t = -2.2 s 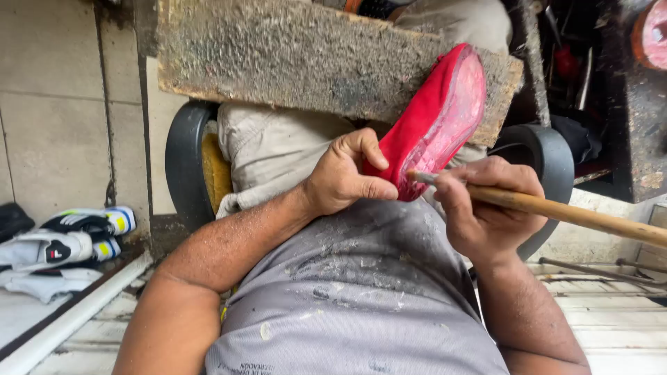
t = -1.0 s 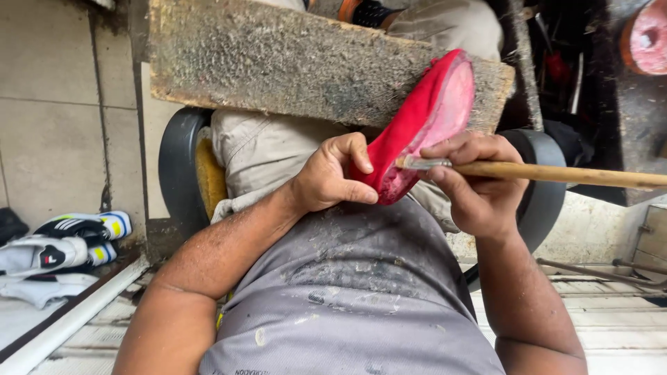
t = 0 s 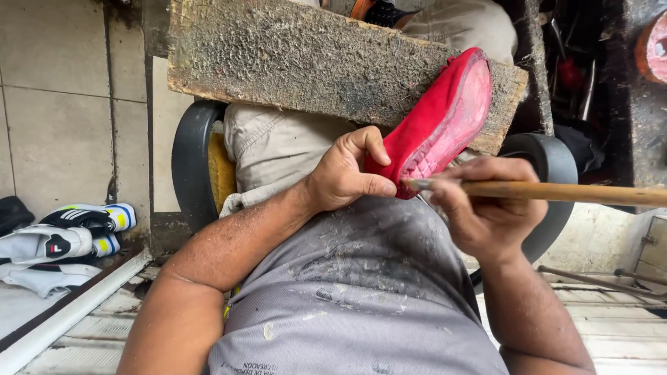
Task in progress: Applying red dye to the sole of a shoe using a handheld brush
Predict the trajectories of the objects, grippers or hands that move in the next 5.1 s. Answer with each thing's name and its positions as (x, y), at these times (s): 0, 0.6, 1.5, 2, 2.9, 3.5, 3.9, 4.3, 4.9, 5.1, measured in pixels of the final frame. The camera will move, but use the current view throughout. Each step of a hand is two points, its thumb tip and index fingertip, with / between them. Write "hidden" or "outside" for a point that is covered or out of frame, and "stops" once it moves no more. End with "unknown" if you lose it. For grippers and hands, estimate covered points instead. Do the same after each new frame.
red flat shoe: (438, 122) (440, 115) (443, 118) (442, 112) (428, 115) (422, 110) (427, 109) (431, 111) (407, 114) (406, 114)
long wooden-handled brush: (547, 192) (569, 193) (562, 184) (581, 171) (655, 89) (609, 81) (576, 159) outside outside outside
left hand: (392, 192)/(380, 164) (392, 176)/(377, 149) (403, 186)/(388, 158) (399, 183)/(384, 154) (370, 181)/(364, 153) (370, 177)/(363, 147) (369, 175)/(363, 145) (358, 166)/(377, 120) (358, 185)/(351, 121) (366, 173)/(356, 113)
right hand: (437, 182)/(473, 176) (463, 165)/(497, 165) (439, 154)/(475, 156) (456, 147)/(483, 157) (497, 68)/(515, 65) (435, 118)/(452, 106) (475, 99)/(481, 106) outside outside outside

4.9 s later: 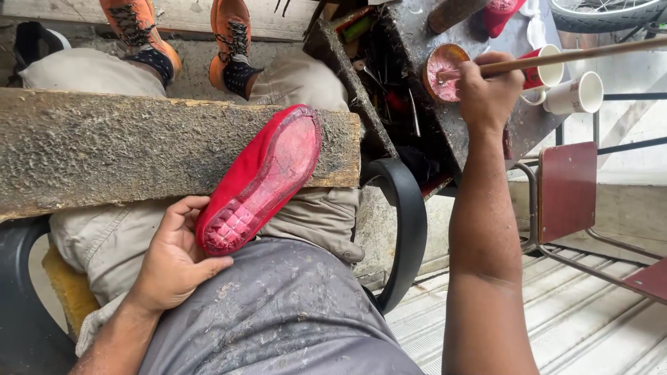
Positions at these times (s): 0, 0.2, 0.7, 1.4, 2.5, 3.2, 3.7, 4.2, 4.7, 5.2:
red flat shoe: (263, 179) (262, 179) (271, 171) (271, 172) (272, 171) (277, 164) (276, 165) (224, 152) (273, 94) (477, 129)
long wooden-handled brush: (558, 58) (561, 70) (413, 138) (411, 121) (390, 133) (344, 242) (375, 213) (473, 165) (502, 192) (613, 108)
left hand: (233, 262)/(207, 200) (238, 247)/(209, 193) (240, 238)/(218, 190) (235, 234)/(232, 189) (240, 233)/(237, 194) (240, 239)/(231, 197) (242, 235)/(236, 191) (206, 243)/(197, 197) (229, 207)/(244, 215) (451, 194)/(486, 169)
right hand: (465, 61)/(473, 62) (480, 55)/(485, 63) (326, 138)/(341, 134) (307, 135)/(322, 135) (295, 158)/(310, 150) (244, 251)/(256, 248) (271, 204)/(285, 205) (380, 133)/(389, 137) (405, 177)/(390, 169) (476, 178)/(495, 145)

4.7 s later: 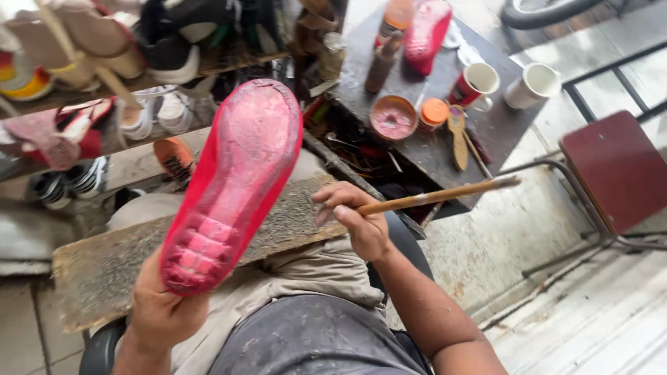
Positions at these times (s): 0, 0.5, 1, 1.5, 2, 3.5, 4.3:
red flat shoe: (236, 185) (407, 155) (560, 25) (490, 33) (488, 46) (488, 46) hidden
red flat shoe: (425, 35) (425, 35) (425, 35) (425, 35) (425, 35) (266, 217) (269, 246)
long wooden-handled brush: (422, 199) (474, 107) (485, 38) outside outside (225, 128) (223, 241)
left hand: (209, 269)/(218, 272) (371, 213)/(390, 186) (296, 226)/(294, 172) (195, 250)/(168, 204) (199, 244)/(178, 202) (242, 232)/(245, 216) (239, 304)/(204, 250)
right hand: (339, 212)/(328, 209) (400, 194)/(416, 163) (536, 11)/outside (481, 43)/(522, 13) (481, 22)/(514, 7) (246, 225)/(246, 187) (267, 266)/(256, 225)

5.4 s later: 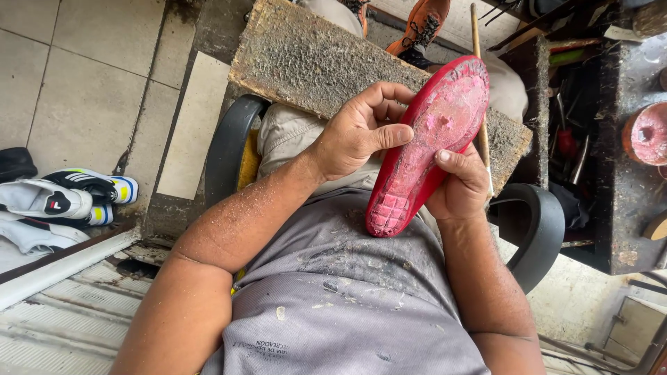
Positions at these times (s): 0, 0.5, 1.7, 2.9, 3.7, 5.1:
red flat shoe: (429, 144) (430, 148) (440, 161) (441, 167) (439, 176) (421, 144)
left hand: (414, 132)/(416, 99) (413, 136)/(406, 91) (422, 150)/(435, 121) (443, 111)/(452, 95) (450, 135)/(458, 91) (435, 142)/(430, 79)
right hand: (435, 152)/(439, 124) (434, 155)/(438, 129) (442, 177)/(446, 136) (432, 188)/(444, 140) (434, 209)/(434, 159) (431, 157)/(423, 109)

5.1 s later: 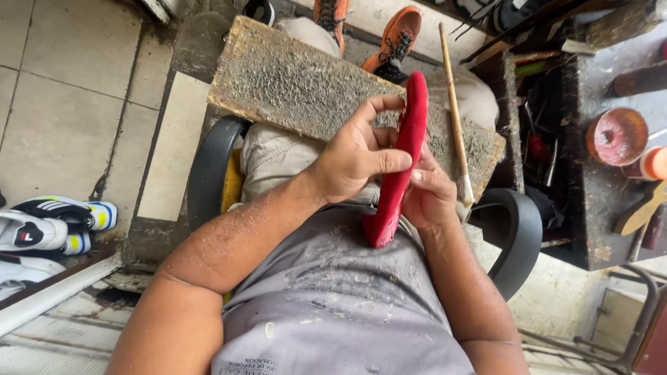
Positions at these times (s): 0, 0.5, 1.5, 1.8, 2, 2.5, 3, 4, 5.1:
red flat shoe: (401, 158) (406, 154) (409, 162) (412, 163) (418, 161) (421, 159) (417, 159) (419, 162) (426, 119)
left hand: (412, 160)/(403, 100) (388, 148)/(383, 105) (395, 159)/(384, 115) (395, 184)/(387, 134) (401, 183)/(392, 141) (397, 197)/(395, 161) (397, 167)/(392, 122) (408, 137)/(416, 111) (396, 243)/(424, 176)
right hand: (410, 173)/(399, 127) (415, 173)/(430, 124) (403, 185)/(449, 136) (403, 176)/(459, 138) (409, 172)/(467, 138) (414, 169)/(471, 138) (404, 181)/(474, 137) (443, 181)/(511, 124) (471, 127)/(450, 109)

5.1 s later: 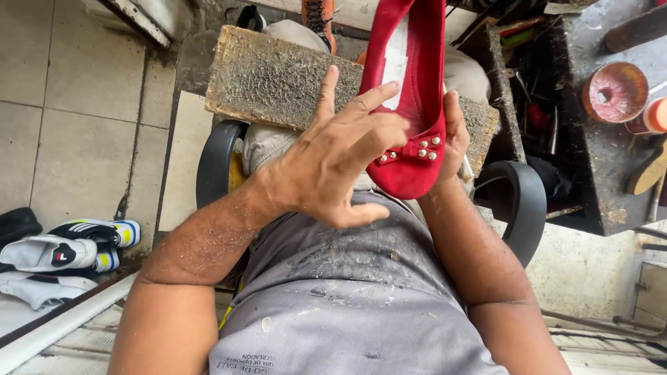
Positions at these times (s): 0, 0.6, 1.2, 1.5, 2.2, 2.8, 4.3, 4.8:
red flat shoe: (406, 94) (408, 100) (420, 139) (398, 103) (373, 142) (375, 143) (391, 128) (351, 156)
left hand: (387, 215)/(401, 143) (373, 195)/(409, 155) (370, 194)/(411, 196) (347, 191)/(363, 87) (366, 90)/(378, 101) (366, 84)/(390, 87) (368, 98)/(370, 82) (277, 85)/(344, 127)
right hand: (451, 95)/(427, 80) (441, 99)/(420, 84) (452, 55)/(458, 51) (454, 99)/(465, 20) (398, 138)/(414, 100) (368, 173)/(386, 133) (394, 141)/(436, 94) (402, 159)/(392, 126)

